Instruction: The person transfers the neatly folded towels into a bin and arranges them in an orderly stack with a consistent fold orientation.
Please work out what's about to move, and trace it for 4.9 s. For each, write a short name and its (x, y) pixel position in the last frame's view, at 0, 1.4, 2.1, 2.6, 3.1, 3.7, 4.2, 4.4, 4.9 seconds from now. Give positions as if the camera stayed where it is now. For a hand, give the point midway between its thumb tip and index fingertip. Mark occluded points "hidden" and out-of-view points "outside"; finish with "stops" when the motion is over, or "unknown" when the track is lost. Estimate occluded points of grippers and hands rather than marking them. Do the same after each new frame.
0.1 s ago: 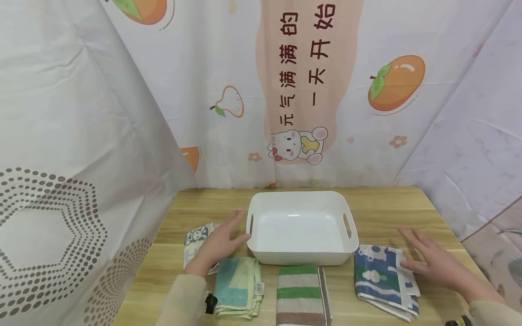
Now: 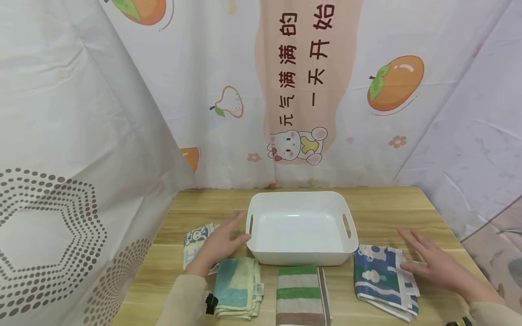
blue patterned towel: (384, 281) (384, 281) (384, 281) (384, 281) (384, 281) (383, 280) (384, 278) (386, 274) (389, 262)
right hand: (401, 249) (392, 273) (389, 275) (388, 275) (389, 276) (387, 273) (390, 266) (394, 262) (400, 250)

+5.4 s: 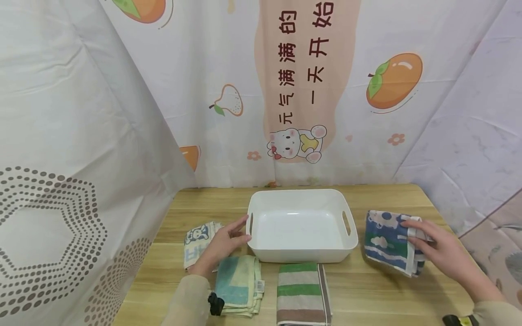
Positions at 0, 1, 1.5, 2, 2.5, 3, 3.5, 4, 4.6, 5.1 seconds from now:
blue patterned towel: (392, 242) (386, 217) (381, 213) (370, 213) (359, 214) (350, 216) (336, 218) (333, 220) (327, 221) (322, 219)
left hand: (247, 227) (249, 215) (263, 211) (275, 213) (286, 215) (298, 218) (304, 216) (307, 216) (308, 220) (308, 216)
right hand: (407, 233) (403, 212) (399, 207) (387, 207) (374, 209) (365, 210) (353, 213) (349, 212) (344, 208) (340, 204)

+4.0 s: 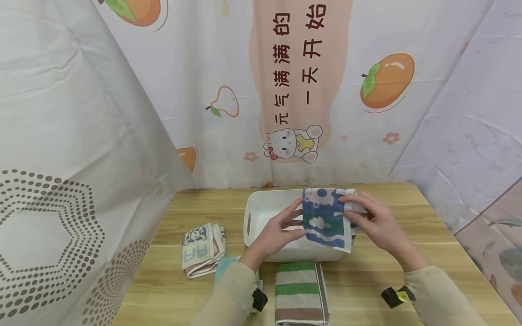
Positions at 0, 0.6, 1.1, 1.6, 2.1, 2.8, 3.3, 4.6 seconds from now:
blue patterned towel: (328, 218) (323, 219) (318, 218) (314, 217) (311, 216) (306, 209) (304, 211) (300, 212)
left hand: (303, 215) (304, 219) (304, 215) (302, 211) (298, 208) (291, 203) stops
right hand: (344, 211) (339, 207) (335, 203) (334, 203) (336, 207) (334, 214) (320, 216) (308, 208)

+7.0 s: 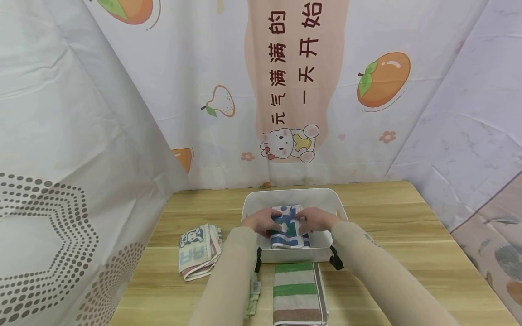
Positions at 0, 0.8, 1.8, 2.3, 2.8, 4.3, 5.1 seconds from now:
left hand: (281, 224) (276, 228) (272, 214) (264, 206) (253, 207) (242, 218) (243, 218)
right hand: (296, 228) (300, 234) (308, 230) (310, 229) (310, 229) (324, 237) (331, 255)

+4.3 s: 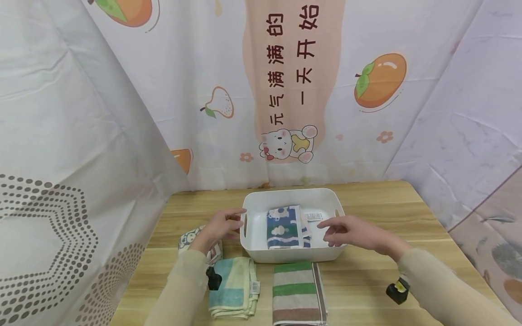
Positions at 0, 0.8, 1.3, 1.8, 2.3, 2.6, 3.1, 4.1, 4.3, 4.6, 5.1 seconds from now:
right hand: (323, 236) (330, 254) (332, 267) (332, 276) (331, 279) (329, 281) (328, 279) (318, 283) stops

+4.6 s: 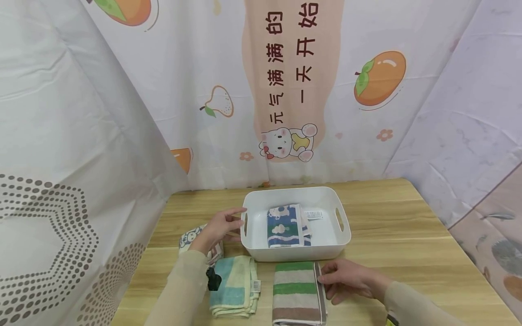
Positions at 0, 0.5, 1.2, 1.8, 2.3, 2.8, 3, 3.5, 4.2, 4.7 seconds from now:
green and brown striped towel: (299, 292) (297, 293) (298, 293) (299, 294) (301, 292) (302, 292) (301, 290) (301, 284) (301, 277) (301, 274)
right hand: (318, 284) (317, 282) (315, 284) (315, 282) (314, 280) (315, 277) (315, 276) (317, 273) (316, 267) (316, 264)

